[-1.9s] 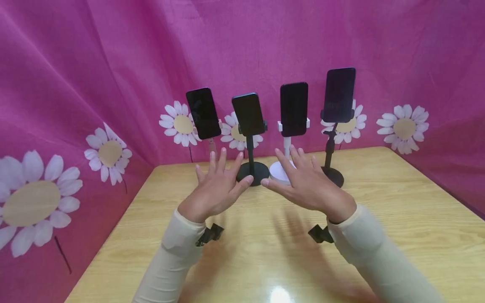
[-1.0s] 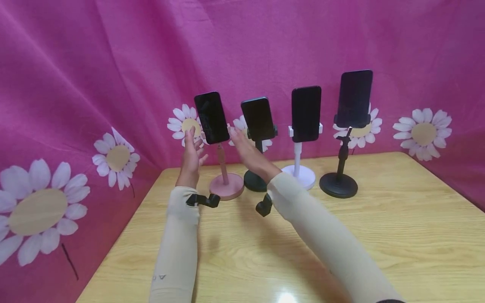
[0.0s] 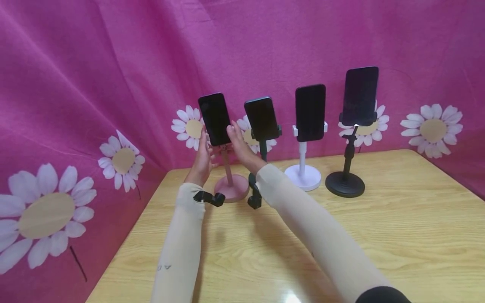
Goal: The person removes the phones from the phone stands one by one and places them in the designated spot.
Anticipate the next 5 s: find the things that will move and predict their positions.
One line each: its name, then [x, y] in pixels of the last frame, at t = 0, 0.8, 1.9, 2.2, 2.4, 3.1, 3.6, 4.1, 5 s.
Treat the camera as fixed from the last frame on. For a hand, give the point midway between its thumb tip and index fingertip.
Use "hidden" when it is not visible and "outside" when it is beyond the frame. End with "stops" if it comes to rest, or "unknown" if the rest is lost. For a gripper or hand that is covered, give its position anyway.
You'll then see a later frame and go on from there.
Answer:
pink phone stand: [228, 170] [234, 193] [267, 210] [272, 210] [271, 209] [274, 220] [272, 209] stops
black phone with purple edge: [216, 120] [223, 129] [267, 136] stops
left hand: [212, 130] [220, 143] [260, 155] [263, 154] [263, 154] [261, 153] [260, 152] [260, 153] [255, 155]
right hand: [234, 124] [239, 137] [276, 152] [280, 153] [281, 153] [271, 133] [268, 128] stops

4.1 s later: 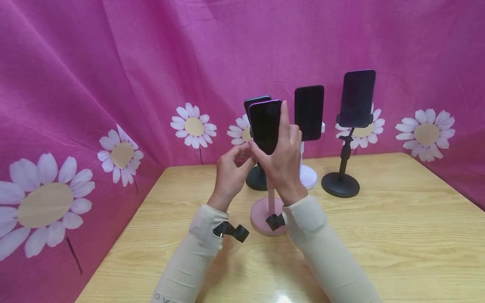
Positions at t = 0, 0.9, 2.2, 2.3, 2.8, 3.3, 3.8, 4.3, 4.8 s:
black phone with purple edge: [267, 131] [267, 132] [283, 128] [293, 129] [331, 144] [338, 182] [336, 212] [336, 215] [337, 216]
right hand: [268, 125] [269, 126] [281, 121] [291, 122] [326, 143] [334, 183] [329, 205] [331, 209] [330, 212]

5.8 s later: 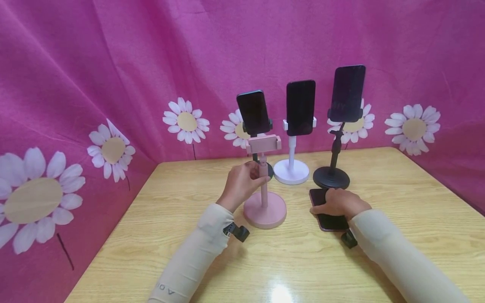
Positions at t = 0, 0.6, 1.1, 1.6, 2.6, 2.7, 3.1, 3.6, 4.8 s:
pink phone stand: [264, 183] [238, 178] [220, 169] [212, 159] [208, 155] stops
black phone with purple edge: [327, 210] [329, 209] [329, 208] [330, 206] [323, 201] stops
left hand: [268, 174] [242, 168] [224, 160] [214, 152] [215, 151] [216, 147] [227, 128] [241, 120] [251, 121]
right hand: [321, 206] [321, 207] [321, 206] [322, 206] [315, 192] [306, 181] [273, 147] [267, 126] [264, 123]

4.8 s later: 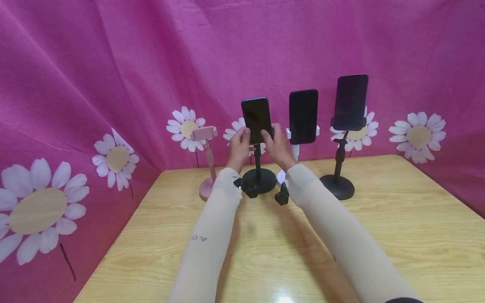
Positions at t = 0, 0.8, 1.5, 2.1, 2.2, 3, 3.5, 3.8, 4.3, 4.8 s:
dark green phone stand: [258, 163] [258, 164] [257, 166] [257, 178] [258, 181] [258, 193] stops
black phone with light blue edge: [257, 120] [259, 117] [258, 117] [259, 126] [260, 129] [264, 140] [265, 141] [263, 141] [262, 139] [259, 138]
left hand: [254, 129] [253, 128] [253, 129] [251, 135] [251, 137] [256, 149] [257, 151] [256, 151] [255, 157] [255, 161]
right hand: [266, 130] [267, 131] [267, 131] [269, 142] [270, 145] [273, 158] [275, 160] [274, 160] [263, 129] [251, 120]

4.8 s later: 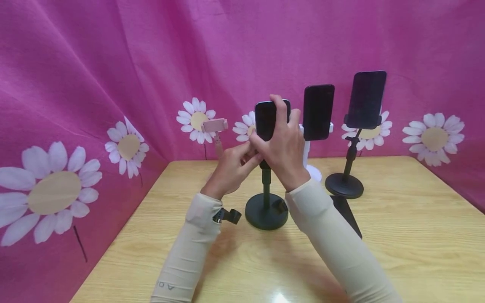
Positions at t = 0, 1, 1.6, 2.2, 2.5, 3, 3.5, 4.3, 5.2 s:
black phone with light blue edge: [271, 133] [276, 136] [276, 138] [290, 140] [316, 155] [310, 200] [312, 211] [312, 220] [312, 220]
right hand: [264, 114] [268, 114] [268, 117] [283, 119] [309, 136] [301, 182] [304, 193] [303, 202] [301, 207]

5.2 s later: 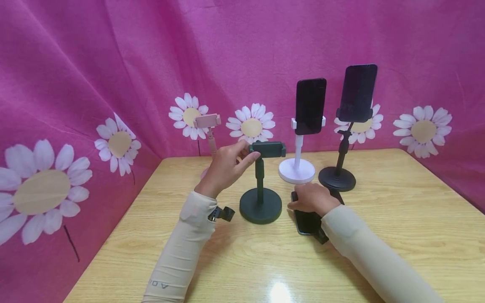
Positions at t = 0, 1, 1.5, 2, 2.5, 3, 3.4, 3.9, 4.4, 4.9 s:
dark green phone stand: hidden [266, 181] [266, 173] [262, 160] [260, 154] [262, 153] [268, 152] stops
left hand: [257, 157] [266, 171] [263, 165] [259, 153] [256, 146] [255, 145] [253, 148] [274, 142] [291, 117] [295, 117]
right hand: [295, 202] [296, 204] [295, 205] [296, 205] [295, 205] [296, 206] [296, 190] [307, 153] [321, 126] [315, 123]

